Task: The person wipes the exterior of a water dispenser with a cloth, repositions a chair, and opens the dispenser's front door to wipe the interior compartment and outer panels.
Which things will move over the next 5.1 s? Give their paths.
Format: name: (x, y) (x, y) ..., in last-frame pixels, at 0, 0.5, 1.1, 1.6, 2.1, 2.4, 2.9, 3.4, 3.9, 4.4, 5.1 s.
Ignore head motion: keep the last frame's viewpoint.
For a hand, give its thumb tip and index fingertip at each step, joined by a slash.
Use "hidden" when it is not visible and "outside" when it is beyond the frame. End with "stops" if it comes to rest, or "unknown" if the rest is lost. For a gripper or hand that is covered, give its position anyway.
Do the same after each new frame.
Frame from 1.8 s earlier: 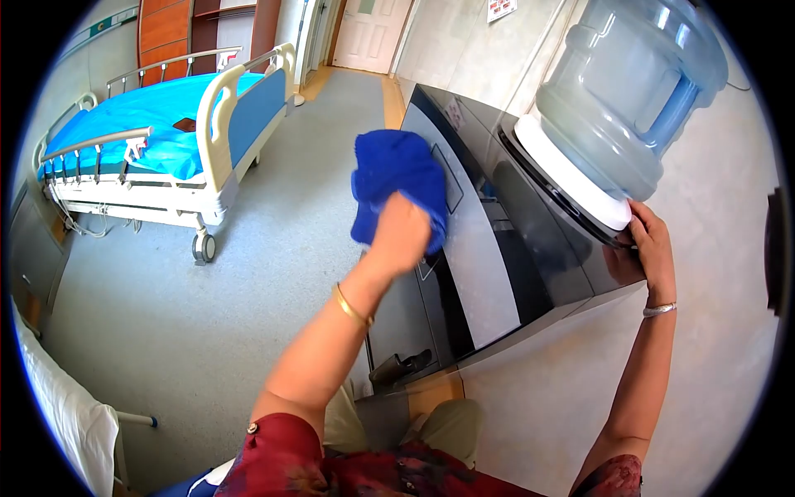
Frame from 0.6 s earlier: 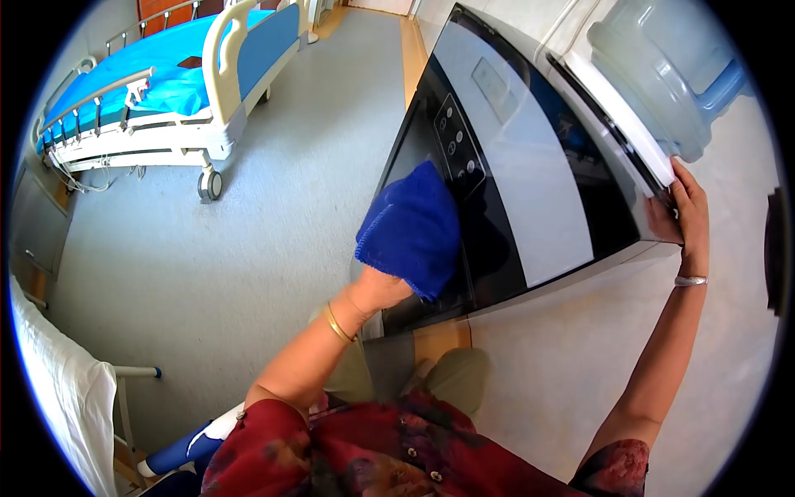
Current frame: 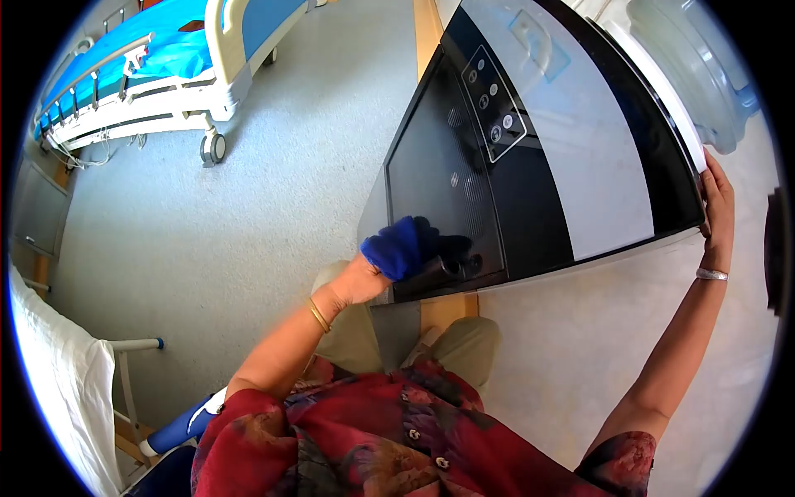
blue cloth: (395, 247) (441, 244) (444, 255) (429, 266) (453, 281) (435, 261) (398, 275) (420, 254) (424, 279) (407, 269) (391, 280)
left hand: (401, 272)/(411, 262) (456, 287)/(460, 279) (460, 311)/(478, 294) (444, 310)/(457, 297) (472, 356)/(480, 296) (456, 288)/(462, 270) (416, 278)/(416, 254) (432, 256)/(450, 244) (454, 284)/(453, 255) (420, 282)/(423, 257) (417, 296)/(416, 287)

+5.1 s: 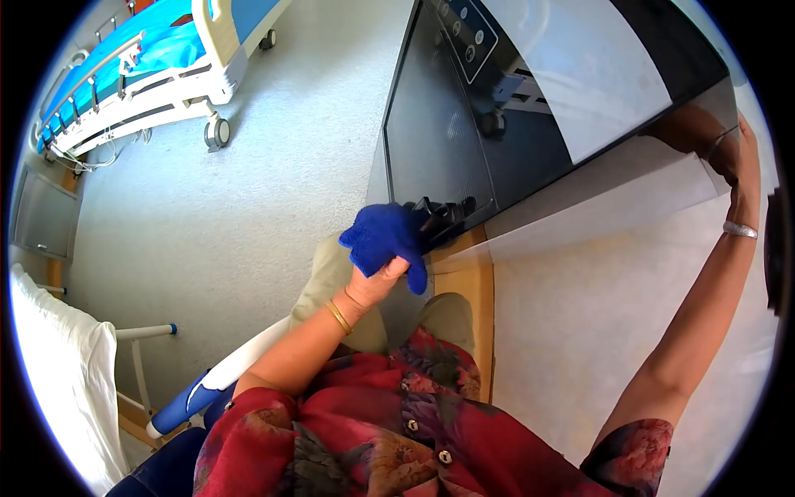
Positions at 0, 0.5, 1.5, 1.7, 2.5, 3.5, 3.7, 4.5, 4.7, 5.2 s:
blue cloth: (385, 239) (404, 191) (424, 251) (403, 268) (387, 238) (383, 239) (385, 229) (385, 114) (405, 76) (378, 87)
left hand: (414, 255)/(413, 246) (446, 215)/(444, 199) (475, 289)/(472, 265) (440, 296)/(435, 279) (426, 250)/(412, 211) (415, 234)/(405, 206) (406, 238)/(401, 213) (424, 100)/(421, 112) (429, 57)/(447, 61) (447, 78)/(448, 77)

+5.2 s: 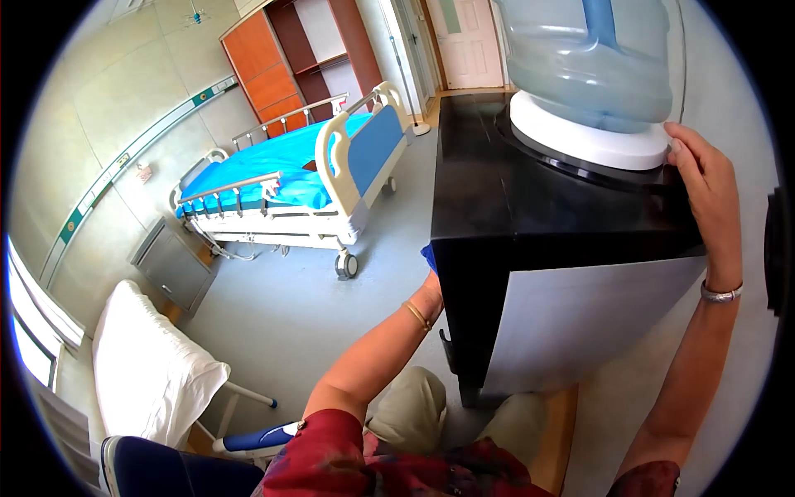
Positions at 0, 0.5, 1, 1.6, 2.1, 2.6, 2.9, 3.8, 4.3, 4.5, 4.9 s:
blue cloth: (429, 256) (460, 273) (443, 332) (429, 318) (348, 283) (381, 255) (384, 234) (431, 209) (334, 254) (331, 262) (330, 266)
tinted water dispenser door: (446, 345) (446, 345) (446, 345) (409, 294) (371, 288) (340, 303) (390, 259) (379, 266) (361, 260) (365, 259) (381, 257)
left hand: (474, 243)/(479, 240) (486, 269)/(475, 260) (456, 333)/(461, 314) (434, 304)/(454, 310) (338, 272)/(363, 270) (362, 272)/(366, 250) (369, 238)/(370, 236) (414, 206)/(415, 200) (324, 263)/(324, 249) (334, 269)/(328, 258) (323, 265)/(322, 260)
right hand: (678, 146)/(671, 134) (688, 159)/(682, 139) (681, 153)/(678, 138) (672, 148)/(671, 139) (666, 142)/(670, 157) (670, 139)/(683, 168) (671, 154)/(677, 157) (683, 163)/(678, 142) (678, 152)/(677, 145) (678, 150)/(678, 149) (679, 159)/(682, 147)

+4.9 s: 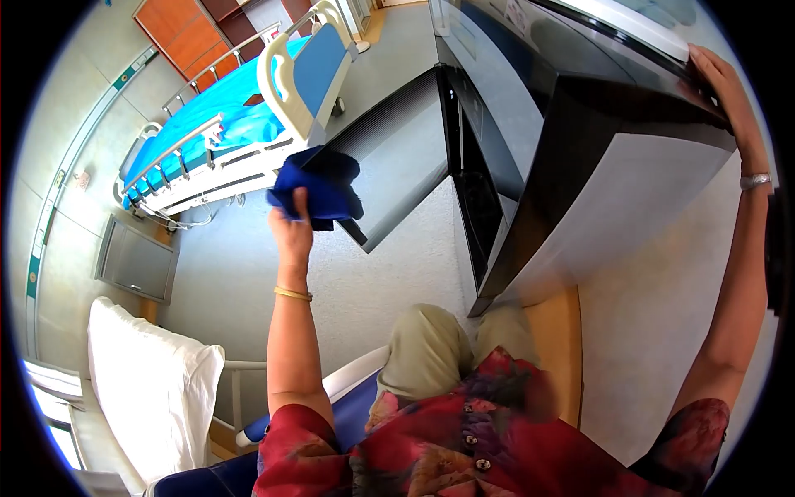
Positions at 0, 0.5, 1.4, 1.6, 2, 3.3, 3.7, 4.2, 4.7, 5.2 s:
blue cloth: (308, 189) (325, 250) (329, 224) (330, 225) (361, 252) (359, 251) (362, 265) (337, 199) (374, 102) (409, 78)
tinted water dispenser door: (388, 152) (390, 161) (390, 156) (388, 156) (387, 158) (386, 154) (388, 159) (406, 139) (399, 138) (352, 132)
left hand: (300, 189)/(296, 184) (345, 239)/(329, 226) (348, 212)/(349, 203) (350, 214)/(350, 206) (377, 241)/(372, 238) (380, 243)/(369, 233) (365, 252)/(359, 253) (368, 175)/(365, 165) (372, 100)/(372, 86) (412, 83)/(411, 72)
right hand: (693, 63)/(689, 54) (699, 64)/(695, 50) (691, 52)/(692, 73) (690, 49)/(691, 67) (692, 53)/(694, 71) (690, 48)/(689, 64) (691, 52)/(692, 67) (691, 49)/(692, 65) (692, 50)/(694, 67) (709, 81)/(699, 49)

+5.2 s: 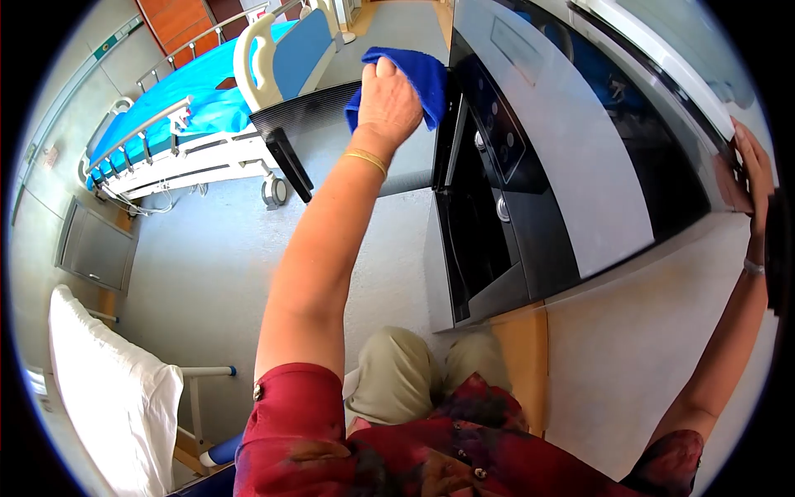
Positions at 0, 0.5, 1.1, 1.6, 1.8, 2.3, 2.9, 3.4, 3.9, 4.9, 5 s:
blue cloth: (412, 82) (431, 176) (392, 173) (442, 201) (447, 206) (454, 253) (463, 201) (466, 243) (481, 260) (434, 196) (432, 193)
tinted water dispenser door: (338, 139) (362, 131) (381, 106) (412, 98) stops
left hand: (415, 88)/(415, 74) (430, 187)/(436, 168) (425, 171)/(422, 168) (462, 216)/(467, 199) (461, 236)/(464, 223) (460, 292)/(475, 282) (487, 183)/(495, 186) (498, 241)/(493, 251) (507, 249)/(503, 263) (439, 199)/(437, 194) (438, 203)/(439, 199)
right hand: (732, 149)/(730, 116) (737, 170)/(737, 132) (734, 160)/(734, 126) (734, 160)/(736, 122) (737, 138)/(729, 119) (733, 122)/(724, 132) (736, 123)/(722, 125) (733, 120)/(723, 130) (733, 121)/(722, 126) (741, 138)/(722, 144) (739, 137)/(722, 140)

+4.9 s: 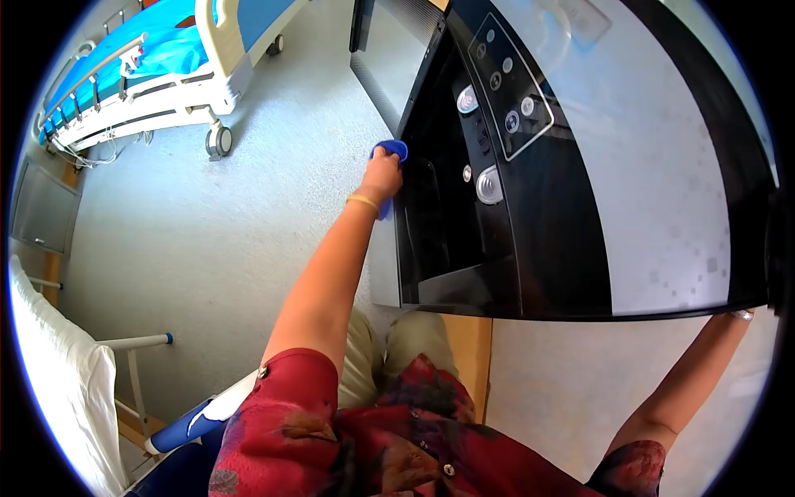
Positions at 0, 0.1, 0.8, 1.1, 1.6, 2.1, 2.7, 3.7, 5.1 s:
blue cloth: (390, 159) (388, 155) (390, 252) (389, 277) (439, 229) (451, 136) (424, 186) (447, 208) (429, 194)
left hand: (396, 163)/(394, 157) (394, 167)/(395, 163) (404, 260)/(397, 255) (404, 275)/(400, 271) (435, 225)/(457, 205) (476, 148)/(482, 141) (449, 190)/(453, 197) (465, 231)/(471, 214) (450, 208)/(453, 198)
right hand: (758, 187)/(735, 182) (752, 182)/(731, 176) (746, 166)/(730, 164) (743, 161)/(727, 167) (743, 163)/(727, 161) stops

